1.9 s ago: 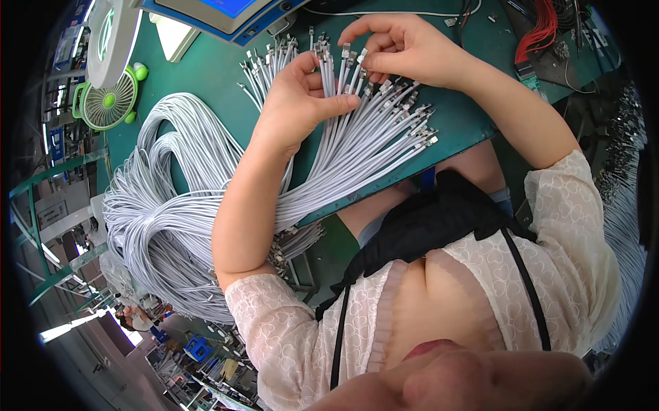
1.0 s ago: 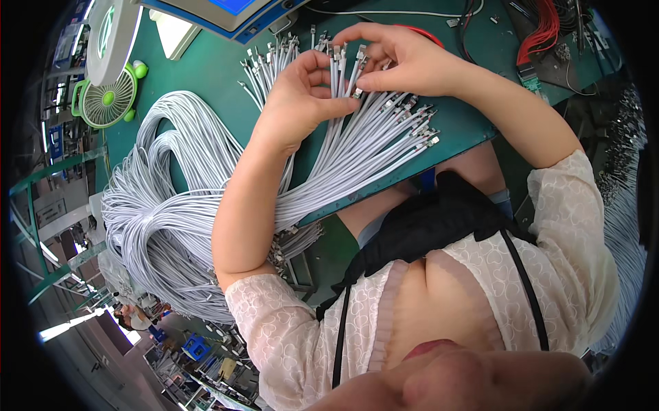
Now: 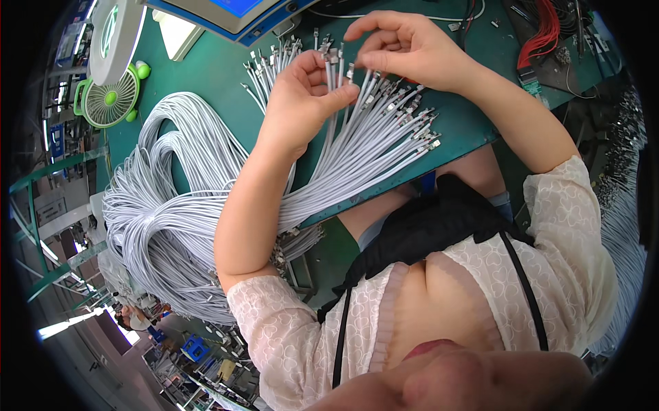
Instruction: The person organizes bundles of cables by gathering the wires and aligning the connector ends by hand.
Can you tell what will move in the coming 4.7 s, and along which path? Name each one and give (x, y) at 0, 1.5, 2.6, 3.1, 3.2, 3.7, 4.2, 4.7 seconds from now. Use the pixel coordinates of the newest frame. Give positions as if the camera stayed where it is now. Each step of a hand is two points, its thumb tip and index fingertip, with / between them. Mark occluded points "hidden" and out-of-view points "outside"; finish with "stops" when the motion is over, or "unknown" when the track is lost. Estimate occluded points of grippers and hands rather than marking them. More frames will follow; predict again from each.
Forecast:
bundle of white cables with metal connectors: (321, 189) (325, 191) (323, 179) (294, 197) (299, 196) (317, 175) (324, 174) (320, 179)
left hand: (357, 87)/(344, 69) (366, 94)/(334, 105) (309, 150)/(300, 99) (347, 104)/(343, 62) (377, 77)/(369, 45) (363, 73)/(355, 45) stops
right hand: (368, 60)/(347, 39) (364, 72)/(350, 63) (368, 73)/(361, 64) (370, 50)/(361, 43) (370, 49)/(362, 41) (376, 23)/(363, 10) (383, 17)/(371, 9) (375, 42)/(358, 27)

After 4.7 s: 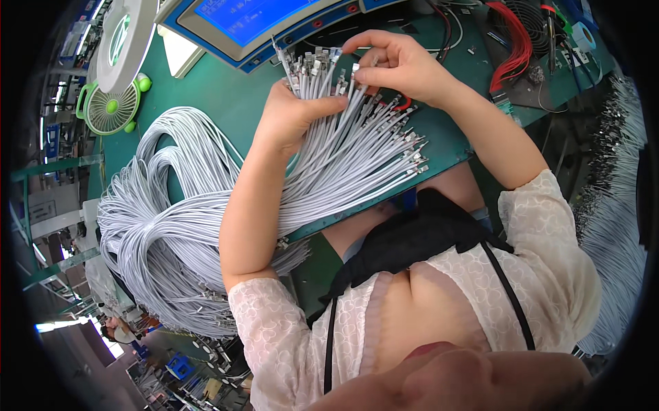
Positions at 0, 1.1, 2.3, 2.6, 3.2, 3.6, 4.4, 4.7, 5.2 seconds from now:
right hand: (359, 75)/(345, 60) (357, 87)/(342, 65) (359, 67)/(345, 46) (358, 80)/(341, 57) (361, 67)/(346, 50) (359, 68)/(345, 52) (361, 60)/(349, 46) (360, 64)/(347, 50) (360, 65)/(347, 54)

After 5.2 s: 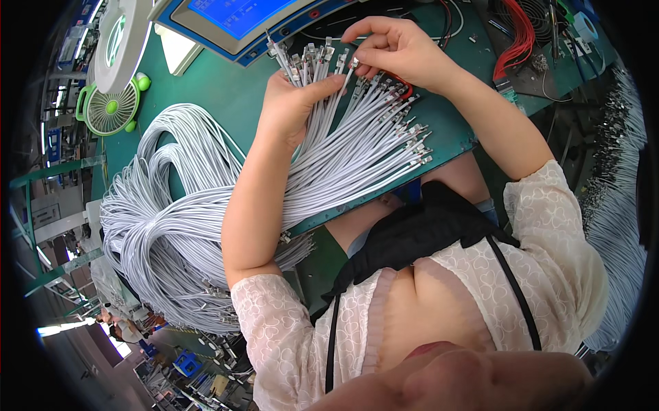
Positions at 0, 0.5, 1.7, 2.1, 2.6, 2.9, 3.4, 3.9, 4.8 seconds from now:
left hand: (345, 83)/(336, 66) (347, 85)/(339, 66) (354, 89)/(344, 67) (347, 86)/(338, 65) (346, 94)/(338, 71) (346, 88)/(339, 67) (353, 86)/(343, 73) (354, 88)/(348, 74) (345, 85)/(342, 71)
right hand: (359, 55)/(345, 43) (358, 56)/(346, 42) (359, 49)/(349, 37) (358, 55)/(346, 46) (355, 71)/(337, 47) (360, 61)/(342, 42) (356, 60)/(344, 46) (358, 59)/(345, 45) (358, 52)/(346, 35)

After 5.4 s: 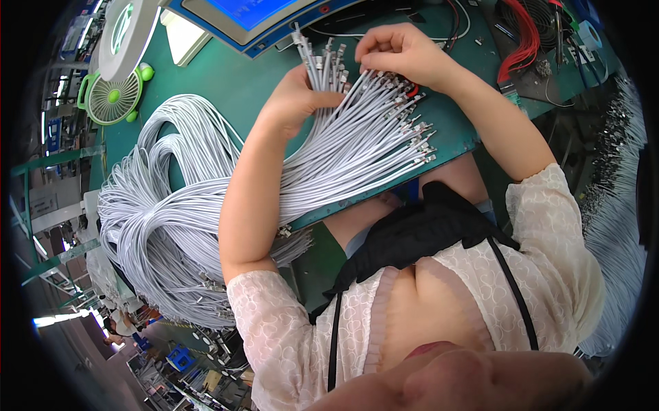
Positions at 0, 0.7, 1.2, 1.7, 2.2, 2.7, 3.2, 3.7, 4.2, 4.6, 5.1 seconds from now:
right hand: (362, 63)/(355, 58) (361, 92)/(357, 87) (356, 79)/(356, 71) (360, 65)/(363, 58) (358, 89)/(339, 50) (361, 73)/(344, 44) (363, 53)/(350, 38) (361, 79)/(344, 52) (361, 68)/(346, 42) (361, 69)/(348, 48) (362, 68)/(348, 49)

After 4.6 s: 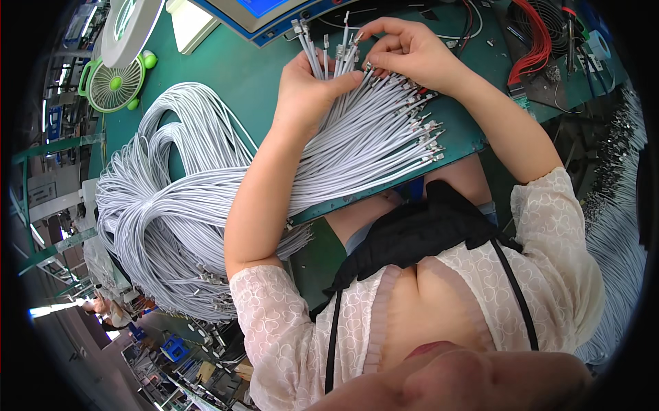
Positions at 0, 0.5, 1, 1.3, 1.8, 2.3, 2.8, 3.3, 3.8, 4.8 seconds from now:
left hand: (359, 79)/(341, 64) (358, 74)/(341, 62) (364, 78)/(346, 68) (364, 77)/(339, 71) (361, 70)/(346, 62) (354, 68)/(351, 61) (365, 77)/(346, 57) (359, 74)/(333, 49) (357, 73)/(340, 56) (356, 66)/(336, 55)
right hand: (372, 63)/(359, 41) (373, 61)/(360, 42) (376, 51)/(363, 33) (372, 49)/(357, 27) (372, 46)/(360, 24) (377, 42)/(366, 27) (370, 61)/(357, 35) (371, 61)/(356, 26) (372, 60)/(354, 26) (373, 39)/(362, 23)

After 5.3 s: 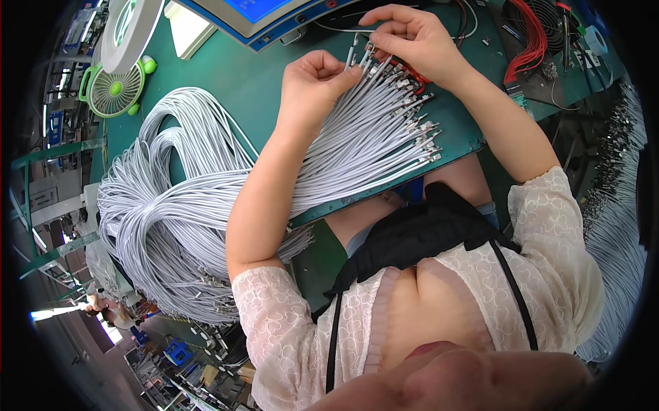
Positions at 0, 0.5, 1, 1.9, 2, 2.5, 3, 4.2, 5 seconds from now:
bundle of white cables with metal connectors: (319, 180) (319, 180) (316, 177) (164, 227) (156, 301) outside hidden (422, 186) (443, 198)
left hand: (356, 73)/(340, 72) (352, 71)/(338, 58) (347, 74)/(337, 63) (137, 238)/(131, 234) (139, 305)/(136, 314) unknown
right hand: (373, 37)/(362, 23) (365, 57)/(350, 31) (366, 41)/(358, 24) (406, 25)/(403, 24) (415, 52)/(413, 50) (397, 240)/(390, 232) outside (481, 191)/(465, 196) (491, 152)/(485, 146)

